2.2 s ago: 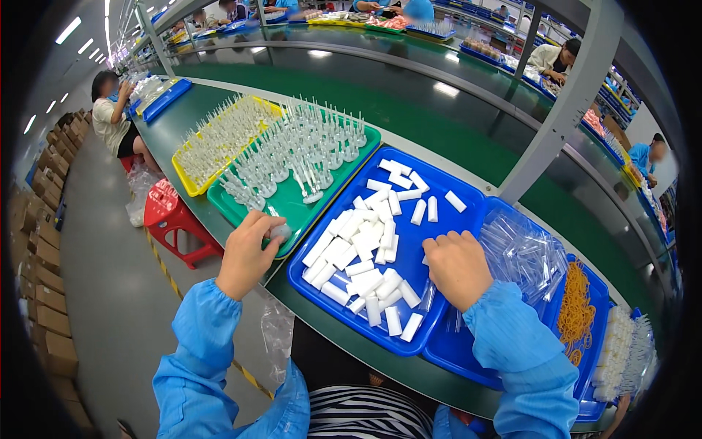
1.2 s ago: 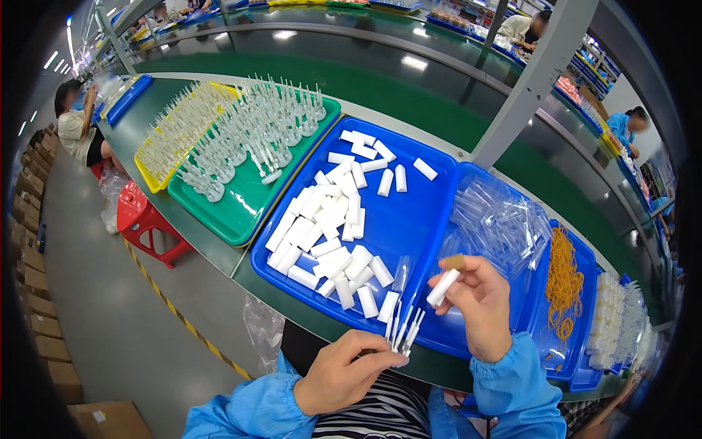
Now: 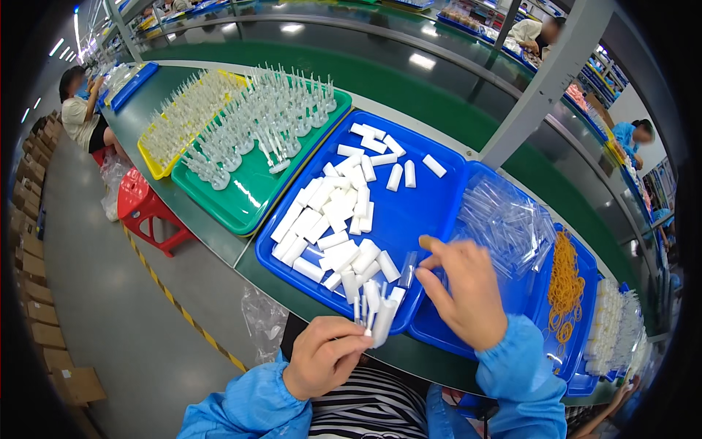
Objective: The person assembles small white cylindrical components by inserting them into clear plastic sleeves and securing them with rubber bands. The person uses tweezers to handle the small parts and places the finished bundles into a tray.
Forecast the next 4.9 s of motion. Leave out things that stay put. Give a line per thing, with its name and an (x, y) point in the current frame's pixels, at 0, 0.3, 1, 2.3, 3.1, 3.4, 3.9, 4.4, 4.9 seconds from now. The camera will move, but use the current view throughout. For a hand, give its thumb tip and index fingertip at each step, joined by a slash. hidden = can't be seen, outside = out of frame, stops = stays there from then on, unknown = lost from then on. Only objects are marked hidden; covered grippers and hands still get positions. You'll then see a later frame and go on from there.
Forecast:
pronged plastic holder: (369, 323) (357, 311) (353, 317) (343, 304) (372, 328) (369, 327) (364, 313) (352, 304) (377, 322)
white plastic piece: (384, 322) (371, 309) (366, 312) (355, 299) hidden hidden hidden hidden hidden
white plastic piece: hidden hidden hidden (390, 267) (380, 320) (376, 319) (366, 309) hidden hidden
white plastic piece: hidden hidden hidden hidden (388, 273) (388, 273) (388, 273) (391, 270) (400, 284)
left hand: (361, 342)/(366, 341) (354, 332)/(356, 329) (345, 341)/(359, 337) (344, 330)/(350, 319) (359, 357)/(374, 342) (358, 357)/(367, 344) (353, 334)/(350, 322) (347, 334)/(359, 324) (360, 356)/(381, 341)
right hand: (430, 274)/(428, 240) (419, 250)/(411, 231) (396, 264)/(397, 245) (397, 278)/(397, 255) (385, 318)/(387, 302) (382, 319)/(384, 306) (393, 282)/(394, 261) (393, 279)/(390, 261) (406, 273)/(403, 262)

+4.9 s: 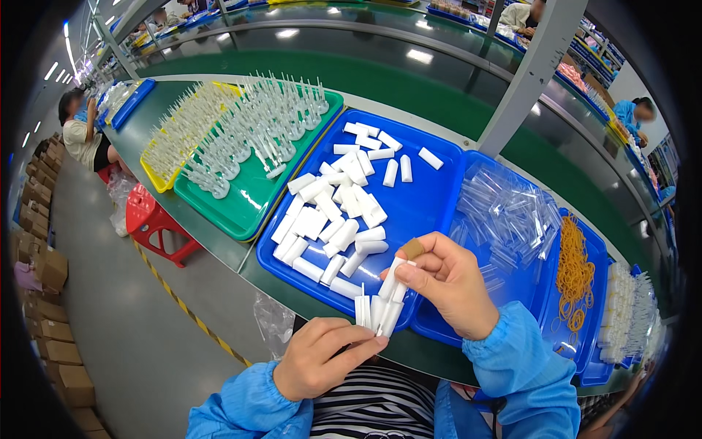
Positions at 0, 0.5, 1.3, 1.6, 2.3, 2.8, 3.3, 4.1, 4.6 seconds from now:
pronged plastic holder: (376, 319) (378, 322) (379, 325) (371, 316) (372, 315) (384, 316) (382, 317) (447, 328) (448, 326)
white plastic piece: (395, 280) (390, 308) hidden hidden hidden hidden hidden hidden hidden
white plastic piece: (372, 247) (372, 247) (372, 247) (372, 247) (399, 254) (402, 287) (395, 315) hidden hidden
clear plastic sleeve: hidden hidden hidden hidden hidden hidden hidden (502, 284) (494, 298)
left hand: (362, 354)/(380, 338) (358, 343)/(369, 335) (363, 339)/(362, 332) (355, 331)/(352, 320) (355, 352)/(374, 334) (368, 354)/(389, 338) (362, 345)/(378, 336) (432, 349)/(436, 317) (435, 343)/(444, 317)
right hand: (400, 268)/(398, 258) (393, 313)/(389, 285) (387, 332)/(385, 313) (378, 313)/(377, 284) (404, 254)/(395, 234) (413, 280)/(403, 264) (403, 307)/(392, 296) (458, 354)/(460, 339) (491, 314)/(495, 298)

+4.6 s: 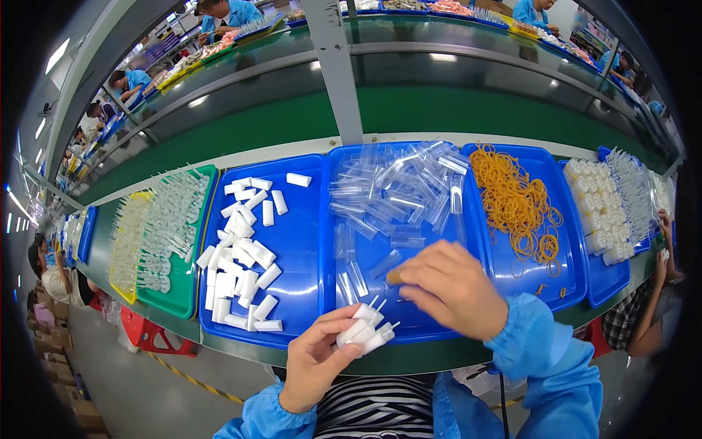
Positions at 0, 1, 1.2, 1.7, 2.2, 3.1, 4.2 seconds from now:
pronged plastic holder: (367, 329) (355, 338) (354, 335) (361, 331) (366, 337) (349, 329) (351, 331)
clear plastic sleeve: (389, 290) (382, 322) (380, 314) (382, 324) (377, 344) hidden hidden
left hand: (361, 349)/(359, 323) (356, 354)/(352, 329) (355, 353)/(350, 328) (355, 358)/(338, 337) (358, 361)/(354, 332) (349, 347)/(342, 326) (358, 343)/(349, 321)
right hand: (407, 303)/(400, 287) (361, 334)/(375, 312) (359, 335)/(373, 313) (362, 341)/(379, 308) (371, 367)/(372, 329) (374, 315)/(368, 282) (363, 329)/(372, 301)

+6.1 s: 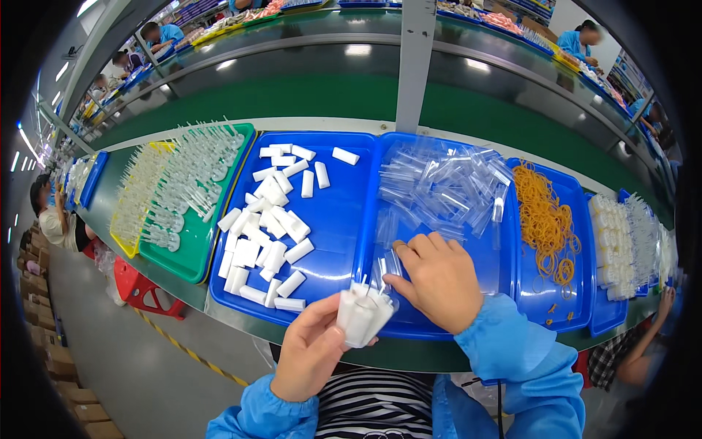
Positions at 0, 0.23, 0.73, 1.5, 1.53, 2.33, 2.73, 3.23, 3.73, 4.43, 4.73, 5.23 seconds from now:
pronged plastic holder: (363, 315) (369, 318) (385, 316) (386, 313) (386, 313) (386, 314) (390, 318) (395, 333) (383, 325) (382, 316) stops
clear plastic sleeve: hidden hidden (424, 298) (426, 300) (426, 300) (422, 311) (430, 310) (414, 336) hidden hidden hidden hidden
clear plastic sleeve: hidden hidden hidden hidden hidden hidden hidden hidden hidden (422, 305) (424, 311) (412, 327)
left hand: (344, 334)/(350, 297) (346, 332)/(354, 301) (379, 338)/(378, 313) (383, 329)/(380, 309) (383, 329)/(379, 309) (385, 331)/(384, 310) (376, 344)/(366, 322) (387, 357)/(383, 318) (370, 340)/(363, 311) (378, 337)/(367, 316) (382, 339)/(376, 318) (386, 337)/(384, 319)
right hand: (399, 274)/(406, 251) (412, 280)/(411, 257) (412, 312)/(428, 272) (412, 312)/(427, 284) (412, 312)/(428, 285) (405, 323)/(420, 298) (415, 327)/(428, 295) (405, 352)/(409, 317) (456, 269)/(448, 248) (413, 314)/(423, 285) (407, 324)/(423, 298) (407, 342)/(426, 324)

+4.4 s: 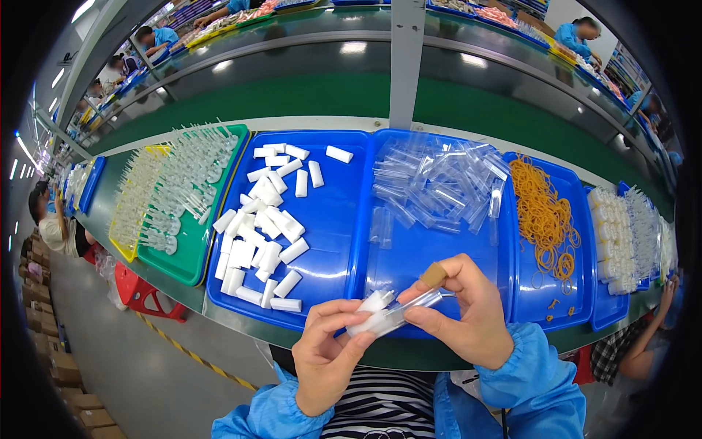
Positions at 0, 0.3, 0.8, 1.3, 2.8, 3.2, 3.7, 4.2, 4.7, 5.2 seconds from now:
pronged plastic holder: (377, 315) (381, 315) (380, 314) (387, 311) (387, 315) (385, 315) (385, 318) (384, 312) (382, 298) (400, 311)
clear plastic sleeve: (417, 304) (420, 310) (407, 327) (428, 298) hidden hidden hidden hidden hidden hidden
clear plastic sleeve: hidden hidden hidden hidden (427, 278) (423, 300) (421, 310) (423, 308) hidden hidden
left hand: (374, 337)/(362, 315) (378, 338)/(371, 317) (382, 337)/(379, 318) (372, 338)/(368, 319) (378, 335)/(380, 311) (379, 334)/(380, 311) (382, 335)/(382, 317) (388, 330)/(386, 311) (385, 327)/(377, 288) (382, 334)/(366, 283)
right hand: (408, 313)/(418, 283) (402, 323)/(418, 296) (402, 341)/(421, 324) (415, 312)/(435, 276) (420, 292)/(429, 254) (405, 307)/(415, 287) (399, 322)/(421, 307) (402, 318)/(421, 305) (391, 331)/(404, 259) (395, 341)/(399, 281)

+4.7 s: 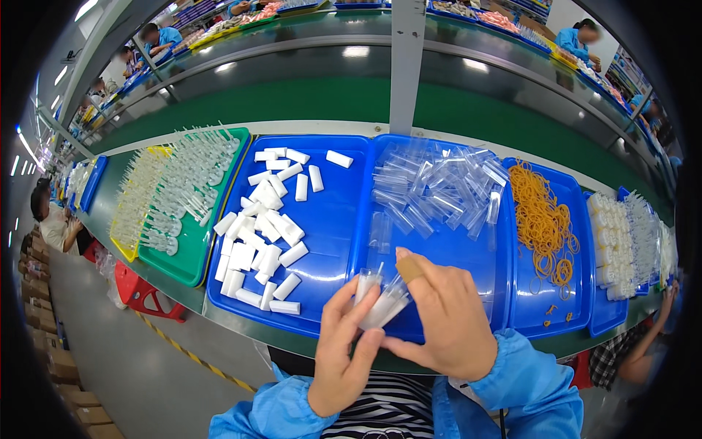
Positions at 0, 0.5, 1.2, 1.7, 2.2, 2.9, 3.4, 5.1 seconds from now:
pronged plastic holder: (378, 302) (396, 315) (400, 355) (404, 333) (406, 323) (418, 350) (340, 286) (394, 343)
orange rubber band: hidden hidden hidden hidden hidden (470, 348) (400, 320) (377, 347)
left hand: (381, 331)/(373, 292) (377, 338)/(363, 287) (411, 355)/(426, 333) (436, 352)/(425, 338) (436, 336)/(424, 319) (441, 380)/(447, 355) (386, 297)/(379, 290) (408, 338)/(387, 277)
right hand: (387, 335)/(399, 264) (391, 345)/(394, 286) (403, 375)/(392, 323) (525, 253)/(534, 237) (572, 244)/(572, 234) (461, 341)/(497, 281) (504, 395)/(472, 343) (387, 370)/(385, 326)

